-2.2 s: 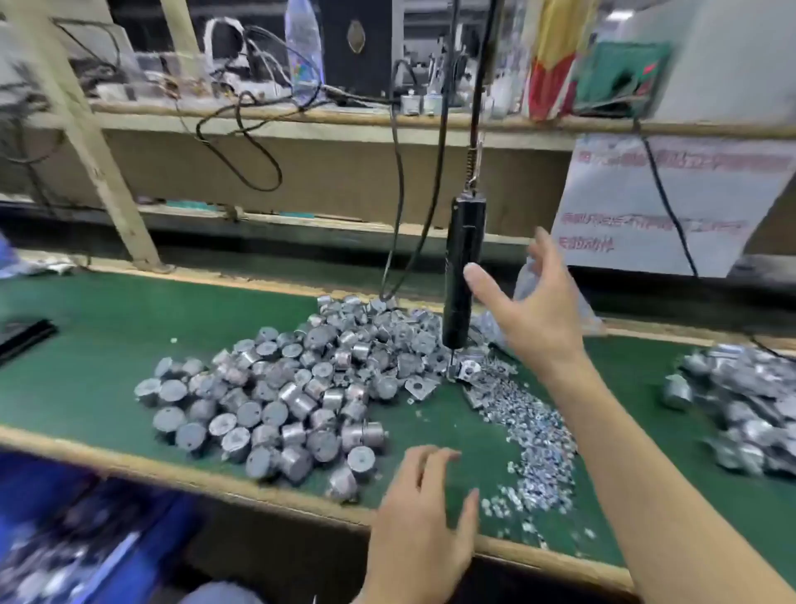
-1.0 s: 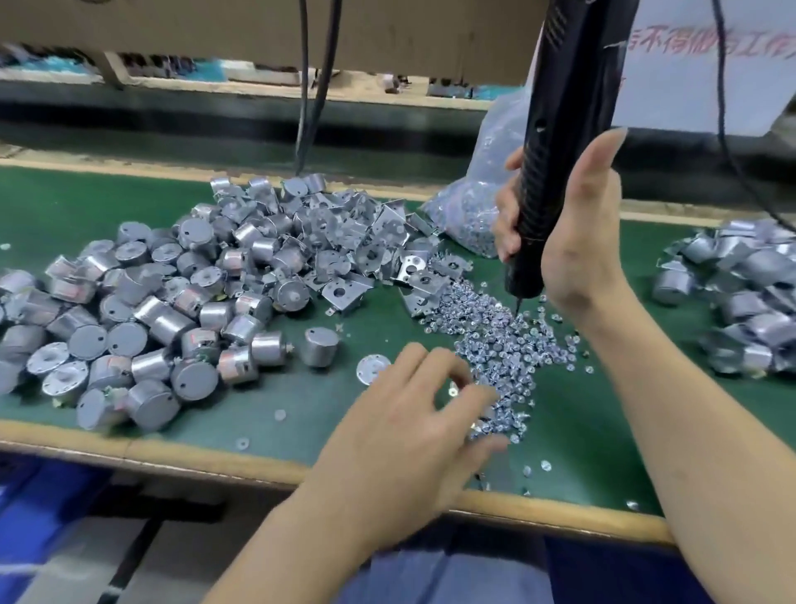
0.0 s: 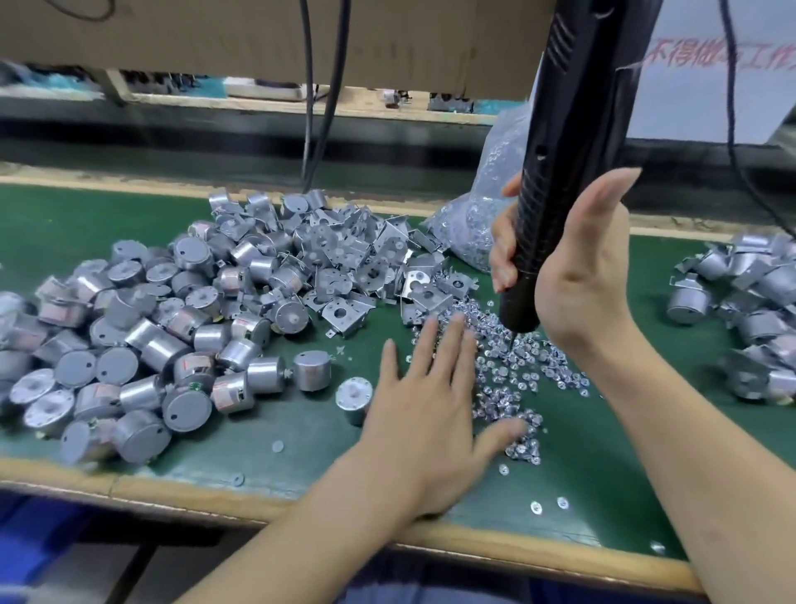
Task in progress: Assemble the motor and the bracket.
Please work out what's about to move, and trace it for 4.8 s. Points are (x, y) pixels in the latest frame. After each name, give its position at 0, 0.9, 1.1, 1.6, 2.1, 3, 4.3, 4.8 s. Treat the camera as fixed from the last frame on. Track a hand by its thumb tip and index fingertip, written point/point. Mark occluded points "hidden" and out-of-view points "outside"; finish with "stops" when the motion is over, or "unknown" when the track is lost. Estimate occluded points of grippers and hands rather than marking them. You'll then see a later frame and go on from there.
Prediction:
black electric screwdriver: (572, 143) (510, 150) (499, 175) (440, 220) (432, 226) (447, 207) (385, 154) (394, 192)
round silver motor: (354, 399) (354, 399) (354, 399) (329, 406) (336, 407) (345, 407) (355, 408) (355, 408)
gray metal bracket: (345, 313) (345, 313) (345, 313) (345, 313) (345, 313) (345, 313) (354, 308) (362, 311)
pile of small silver screws: (507, 367) (478, 375) (438, 416) stops
left hand: (521, 419)/(471, 325) (451, 390)/(443, 342) (318, 389)/(314, 370) (356, 414)/(337, 387) (358, 419)/(338, 387) (360, 419)/(339, 386) (344, 313)/(333, 302) (368, 319)/(342, 306)
right hand: (628, 144)/(504, 188) (543, 172)/(457, 223) (546, 212)/(438, 272) (484, 252)/(380, 312) (470, 258)/(377, 317) (488, 232)/(395, 288) (423, 181)/(348, 261) (437, 208)/(361, 275)

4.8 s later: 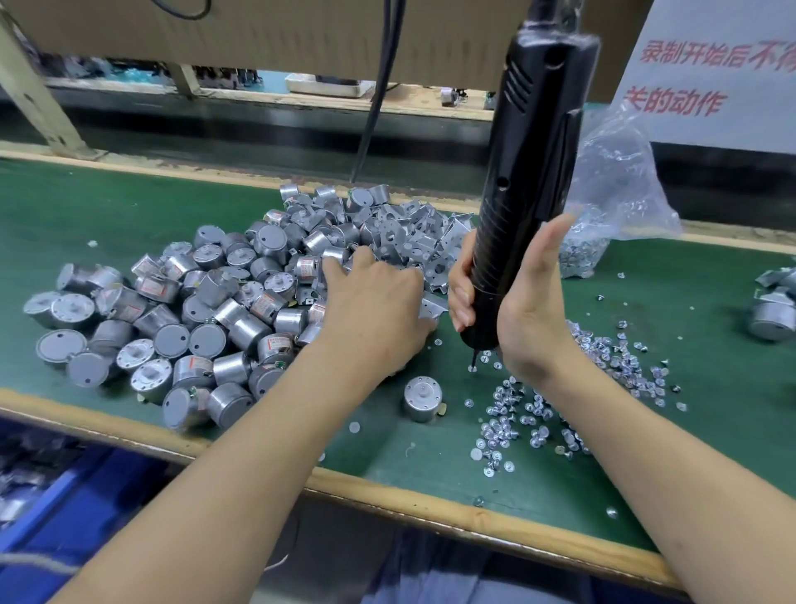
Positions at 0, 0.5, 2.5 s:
gray metal bracket: (432, 305) hidden (423, 389)
left hand: (438, 313)/(411, 299) (413, 309)/(407, 310) (440, 417)/(426, 366)
right hand: (567, 204)/(460, 267) (556, 217)/(456, 280) unknown

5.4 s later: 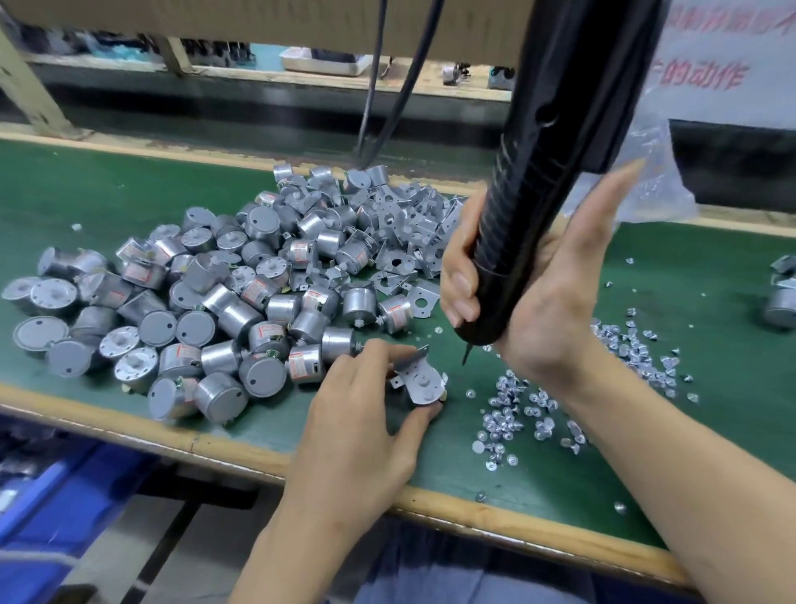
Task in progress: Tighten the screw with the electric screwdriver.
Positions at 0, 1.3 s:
black electric screwdriver: (547, 143) (506, 190)
right hand: (614, 151)/(458, 255) (559, 204)/(443, 290)

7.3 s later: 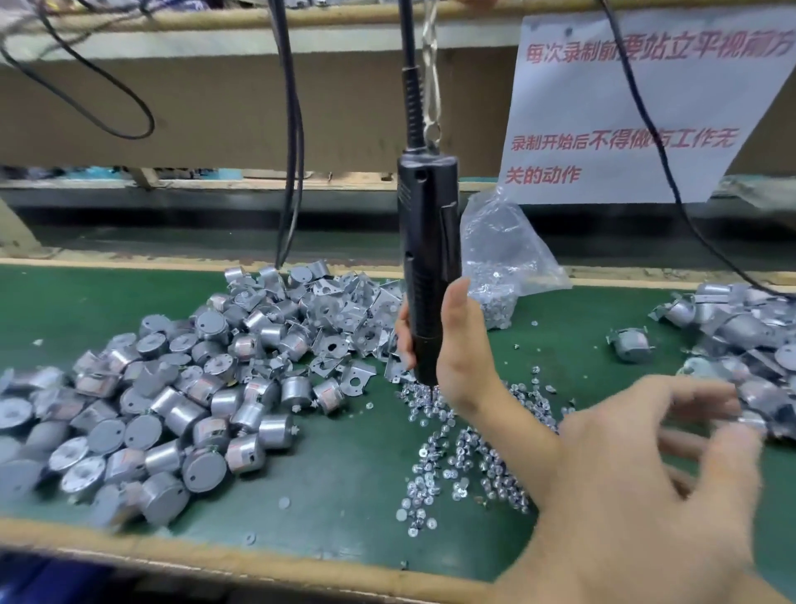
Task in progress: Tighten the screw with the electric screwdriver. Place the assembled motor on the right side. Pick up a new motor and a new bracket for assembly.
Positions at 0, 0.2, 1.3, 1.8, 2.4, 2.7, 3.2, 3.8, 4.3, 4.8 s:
black electric screwdriver: (429, 262) (417, 269) (414, 284) (417, 277) (414, 281) (409, 284) (412, 276) (409, 278) (409, 273) (399, 280)
round silver motor: hidden hidden (347, 455) (360, 467) (359, 468) (361, 464) stops
gray metal bracket: (357, 377) (357, 377) (357, 377) (357, 377) (357, 377) (357, 377) (364, 374) (367, 387) (312, 451) (331, 472)
left hand: (758, 444)/(752, 395) (471, 451)/(480, 448) (359, 457)/(336, 426) (373, 478)/(352, 462) (379, 473)/(343, 461) (381, 470)/(341, 469) (371, 378)/(376, 354) (367, 383)/(368, 358) (308, 462)/(322, 428) (366, 475)/(346, 452)
right hand: (462, 274)/(400, 322) (441, 287)/(384, 325) (439, 291)/(382, 350) (443, 293)/(378, 346) (439, 293)/(377, 345) (432, 293)/(375, 349) (434, 294)/(376, 347) (432, 294)/(374, 344) (434, 290)/(373, 342) (428, 298)/(366, 350)

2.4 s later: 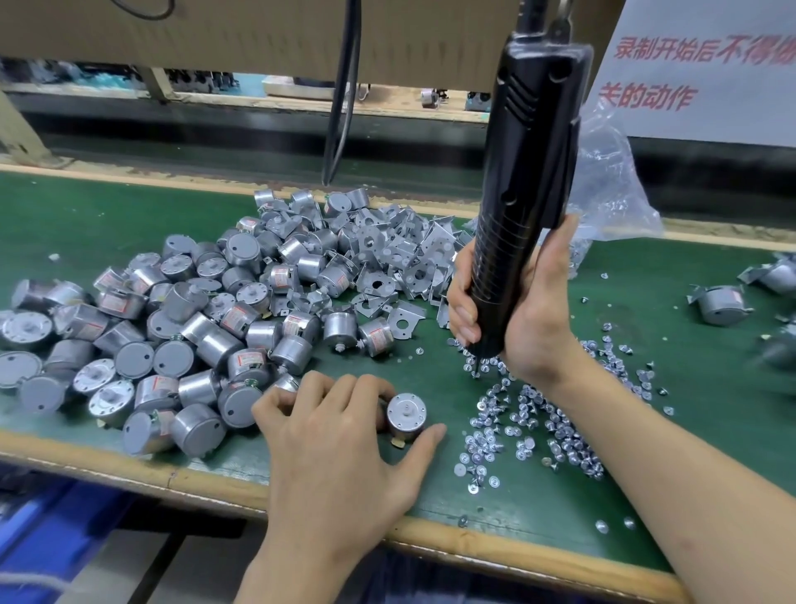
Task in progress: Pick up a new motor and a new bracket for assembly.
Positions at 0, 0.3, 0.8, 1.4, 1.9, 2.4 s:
gray metal bracket: (404, 320) (404, 320) (415, 317) (415, 332) (362, 394) (382, 418)
left hand: (437, 425)/(394, 408) (441, 421)/(392, 417) (423, 322)/(428, 295) (417, 327)/(417, 300) (360, 406)/(372, 371) (425, 426)/(398, 399)

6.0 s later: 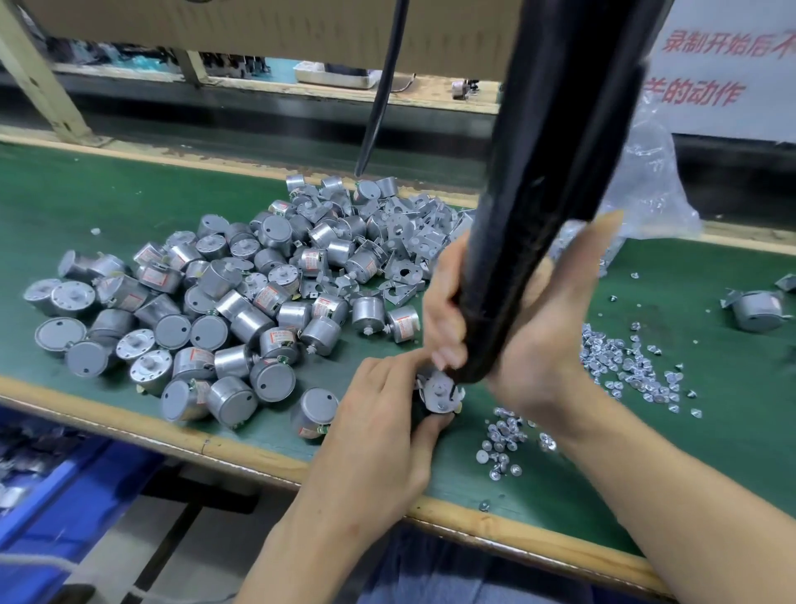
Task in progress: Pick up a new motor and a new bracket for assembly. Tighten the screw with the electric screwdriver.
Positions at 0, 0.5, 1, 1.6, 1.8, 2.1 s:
black electric screwdriver: hidden (565, 172) (551, 187) (565, 178) stops
left hand: (439, 413)/(439, 367) (454, 399)/(442, 359) (449, 392)/(445, 371) (458, 403)/(448, 372) (472, 417)/(446, 371) (465, 417)/(446, 370)

